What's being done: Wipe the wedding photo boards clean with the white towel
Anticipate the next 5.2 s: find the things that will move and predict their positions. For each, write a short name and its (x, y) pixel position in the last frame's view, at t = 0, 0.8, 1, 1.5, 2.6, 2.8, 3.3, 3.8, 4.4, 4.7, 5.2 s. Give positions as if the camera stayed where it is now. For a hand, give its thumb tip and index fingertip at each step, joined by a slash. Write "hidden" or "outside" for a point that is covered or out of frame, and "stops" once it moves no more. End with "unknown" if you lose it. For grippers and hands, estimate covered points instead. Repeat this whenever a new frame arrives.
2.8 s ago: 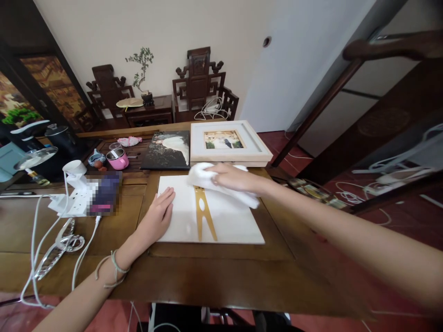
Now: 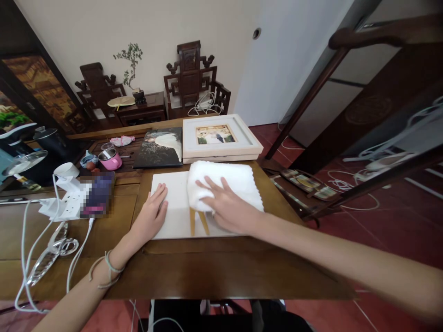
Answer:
white towel: (221, 185) (210, 193) (217, 234) (198, 181) (182, 230) (197, 224) (174, 174) (233, 178) (229, 180) stops
left hand: (167, 202)/(170, 188) (166, 201)/(168, 188) (166, 202)/(169, 188) (165, 202)/(170, 188) (144, 186)/(152, 178) (155, 191)/(161, 184) (165, 202)/(168, 187) stops
right hand: (218, 213)/(200, 206) (198, 223)/(184, 214) (199, 274)/(189, 264) (189, 209)/(177, 201) (188, 268)/(171, 260) (205, 252)/(188, 258) (164, 178)/(154, 183) (236, 184)/(215, 181) (235, 202)/(215, 201) (245, 208)/(220, 209) (241, 202)/(216, 201)

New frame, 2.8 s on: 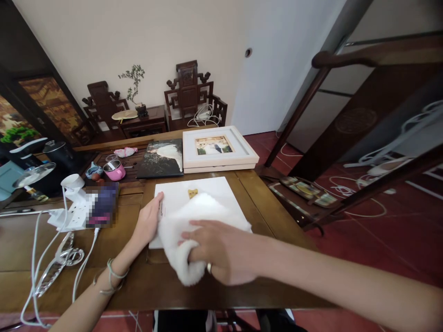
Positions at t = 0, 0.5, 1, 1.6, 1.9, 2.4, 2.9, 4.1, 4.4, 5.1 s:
white towel: (199, 232) (176, 185) (232, 188) (228, 189) (232, 193) (230, 192) (250, 223) (235, 205) (226, 191) (223, 192)
left hand: (159, 201)/(165, 194) (169, 211)/(171, 197) stops
right hand: (208, 260)/(191, 266) (167, 188)/(158, 193) (235, 194)/(215, 190) (235, 211)/(216, 210) (245, 217)/(221, 218) (241, 210)/(217, 210) (269, 255)/(239, 255) (250, 229)/(225, 231) (232, 211)/(212, 209) (224, 204)/(205, 203)

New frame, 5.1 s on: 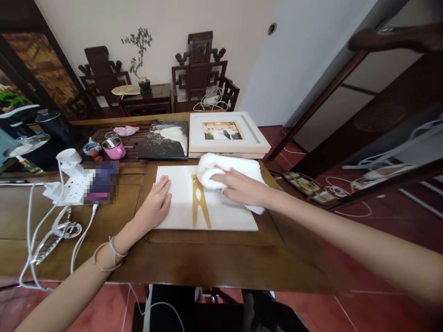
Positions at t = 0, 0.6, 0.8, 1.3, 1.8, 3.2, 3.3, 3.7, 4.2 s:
white towel: (230, 178) (225, 213) (213, 182) (220, 231) (206, 187) (213, 214) (211, 197) (183, 173) (237, 174)
right hand: (229, 190)/(209, 188) (230, 244)/(205, 241) (214, 204)/(193, 197) (208, 271)/(194, 259) (201, 207)/(184, 198) (213, 243)/(193, 241) (215, 220)/(191, 218) (172, 174)/(164, 180) (234, 170)/(218, 169)

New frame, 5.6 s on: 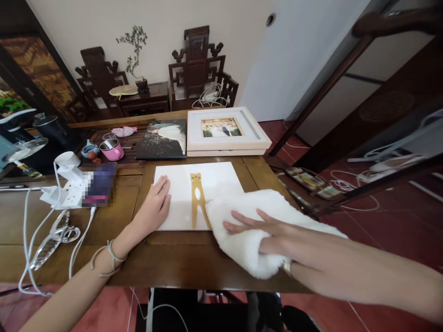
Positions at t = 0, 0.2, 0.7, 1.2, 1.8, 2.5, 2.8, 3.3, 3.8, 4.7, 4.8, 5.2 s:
white towel: hidden (238, 185) (239, 188) (240, 187) (263, 235) (217, 186) (234, 240) (207, 180) (214, 209) (210, 209) (208, 187) (181, 171)

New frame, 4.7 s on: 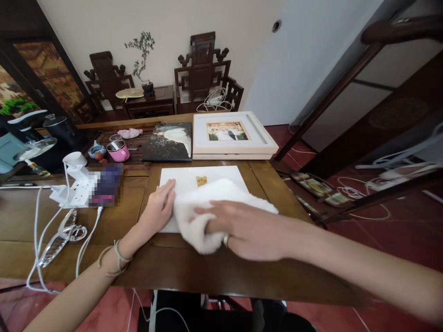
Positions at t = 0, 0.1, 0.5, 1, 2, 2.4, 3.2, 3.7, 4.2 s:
white towel: (218, 212) (215, 190) (188, 173) (249, 177) (246, 190) (258, 212) (275, 237) (224, 176) (226, 213)
right hand: (232, 234)/(208, 248) (226, 210)/(207, 219) (178, 176)/(171, 183) (244, 178)/(225, 179) (257, 215)/(231, 217) (271, 241)/(236, 238) (301, 274)/(262, 272) (216, 193)/(199, 188) (221, 241)/(196, 233)

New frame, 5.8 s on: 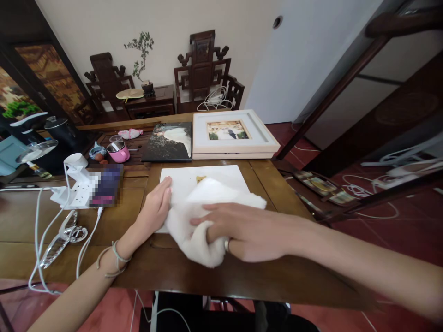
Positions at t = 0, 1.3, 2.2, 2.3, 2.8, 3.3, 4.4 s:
white towel: hidden (257, 205) (239, 234) (241, 233) (233, 179) (234, 202) (209, 179)
left hand: (169, 189)/(174, 180) (173, 198)/(177, 185) stops

